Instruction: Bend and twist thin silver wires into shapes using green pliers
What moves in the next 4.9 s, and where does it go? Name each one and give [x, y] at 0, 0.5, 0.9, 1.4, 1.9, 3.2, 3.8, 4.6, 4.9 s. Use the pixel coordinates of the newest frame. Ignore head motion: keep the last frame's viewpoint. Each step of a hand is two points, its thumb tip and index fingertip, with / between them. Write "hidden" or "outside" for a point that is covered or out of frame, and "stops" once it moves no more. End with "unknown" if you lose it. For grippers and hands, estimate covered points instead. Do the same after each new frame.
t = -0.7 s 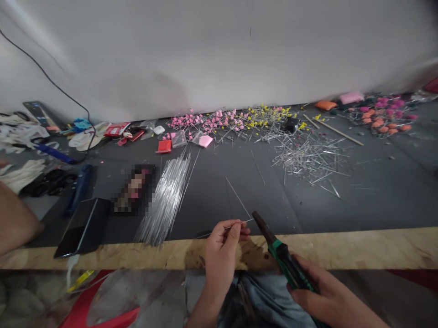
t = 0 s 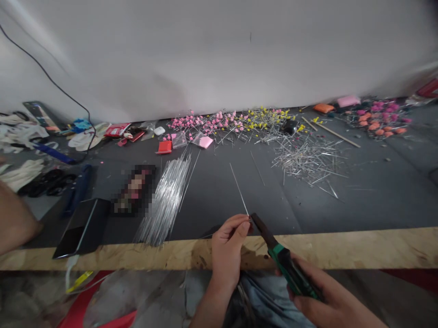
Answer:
green-handled pliers: [282, 257] [280, 261] [278, 261] [272, 252] [272, 214] [277, 206] [260, 177] [248, 179] [250, 176]
bent thin silver wire: [246, 211] [243, 209] [241, 209] [238, 206] [250, 177] [261, 177] [234, 154] [226, 161] [230, 163]
left hand: [246, 224]/[248, 221] [245, 226]/[248, 222] [244, 227]/[246, 221] [241, 223]/[241, 216] [277, 255]/[265, 218] unknown
right hand: [293, 297]/[274, 269] [297, 305]/[271, 258] [293, 304]/[270, 261] [281, 287]/[259, 249] [271, 236]/[260, 218] [270, 228]/[263, 213] [261, 198]/[252, 190] [261, 202]/[246, 195] [262, 202]/[245, 193]

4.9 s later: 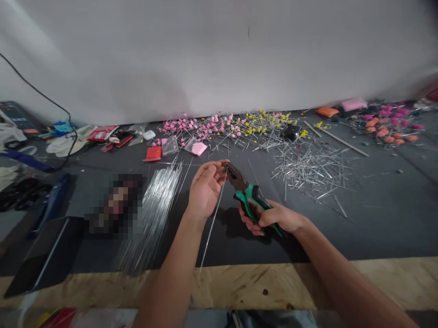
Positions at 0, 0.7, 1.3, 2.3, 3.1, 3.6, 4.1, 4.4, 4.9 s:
green-handled pliers: [248, 195] [256, 216] [258, 210] [244, 198] stops
bent thin silver wire: [224, 179] [238, 198] [240, 187] [220, 177] [220, 182] [215, 179] [219, 176] [216, 180] [216, 179]
left hand: [213, 167]/[217, 168] [223, 191]/[222, 194] [228, 186]/[228, 186] [225, 175]/[223, 162] [226, 175]/[229, 171] [237, 178]/[222, 163] [227, 175]/[227, 160] [221, 173]/[226, 165] [220, 171]/[218, 172]
right hand: [262, 229]/[242, 216] [264, 251]/[243, 231] [262, 246]/[244, 227] [252, 227]/[237, 216] [248, 229]/[235, 221] [246, 229]/[233, 219] [251, 228]/[236, 215] [252, 232]/[236, 217] [250, 234]/[234, 218]

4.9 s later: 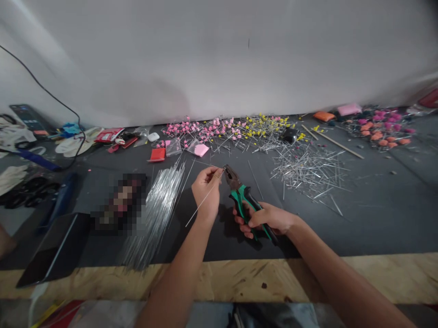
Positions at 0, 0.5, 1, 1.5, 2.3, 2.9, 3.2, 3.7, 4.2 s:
left hand: [223, 171]/[220, 171] [221, 171]/[213, 167] [223, 176]/[221, 164] [223, 174]/[222, 166] [237, 179]/[228, 172] [223, 171]/[223, 168] [221, 171]/[218, 171] [221, 170]/[216, 169] [224, 173]/[225, 160]

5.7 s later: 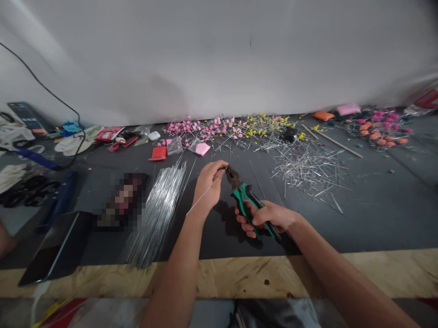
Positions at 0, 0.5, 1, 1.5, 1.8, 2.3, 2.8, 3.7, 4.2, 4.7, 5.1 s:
left hand: [223, 171]/[228, 166] [222, 173]/[228, 167] [219, 173]/[225, 168] [224, 171]/[226, 165] [225, 170]/[217, 172] [226, 169]/[220, 156] [224, 168]/[222, 163] [238, 174]/[229, 169] [235, 175]/[232, 162] [228, 171]/[229, 165] [224, 165]/[220, 161]
right hand: [255, 226]/[238, 213] [255, 226]/[237, 214] [253, 226]/[237, 213] [257, 229]/[239, 214] [262, 231]/[242, 215] [259, 233]/[241, 216] [255, 231]/[239, 214] [254, 232]/[237, 216] [253, 234]/[236, 216] [256, 230]/[239, 212] [255, 230]/[239, 211]

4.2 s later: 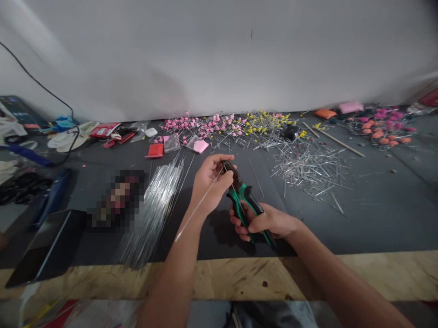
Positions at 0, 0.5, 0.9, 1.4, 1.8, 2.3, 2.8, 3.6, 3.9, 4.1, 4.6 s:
bent thin silver wire: [218, 176] [220, 170] [220, 168] [218, 167] [216, 166] [214, 165] [215, 164] [218, 163] stops
left hand: [233, 174]/[231, 160] [227, 170]/[227, 163] [222, 163]/[218, 159] [225, 166]/[223, 162] [221, 165]/[221, 162] [218, 165]/[217, 163] [218, 166]/[217, 162] [220, 167]/[219, 161] [222, 167]/[220, 161] stops
right hand: [251, 236]/[234, 217] [255, 232]/[237, 212] [254, 231]/[237, 212] [241, 220]/[237, 205] [239, 211]/[243, 206] [244, 215]/[241, 204] [243, 219]/[234, 198] [246, 229]/[241, 213] [244, 225]/[234, 203] [245, 221]/[234, 205] [244, 219]/[237, 206]

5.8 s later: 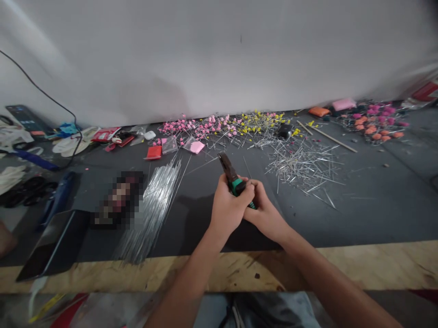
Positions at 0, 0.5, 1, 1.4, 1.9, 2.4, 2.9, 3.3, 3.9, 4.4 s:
bent thin silver wire: [212, 160] [206, 161] [217, 151] [203, 154] [207, 155] [208, 158] [207, 153] [208, 151] [204, 156] [206, 155]
left hand: [251, 187]/[241, 179] [246, 183]/[238, 180] [211, 152]/[216, 144] [205, 148]/[205, 146] [214, 156]/[212, 143] [215, 157]/[217, 157] [219, 160]/[215, 150] [213, 157]/[215, 151] [208, 157]/[211, 149] [216, 154]/[208, 136]
right hand: [238, 209]/[237, 184] [233, 208]/[228, 199] [237, 205]/[229, 198] [233, 212]/[224, 205] [231, 212]/[224, 204] [230, 212]/[222, 204] [235, 210]/[224, 200] [233, 211]/[224, 200] stops

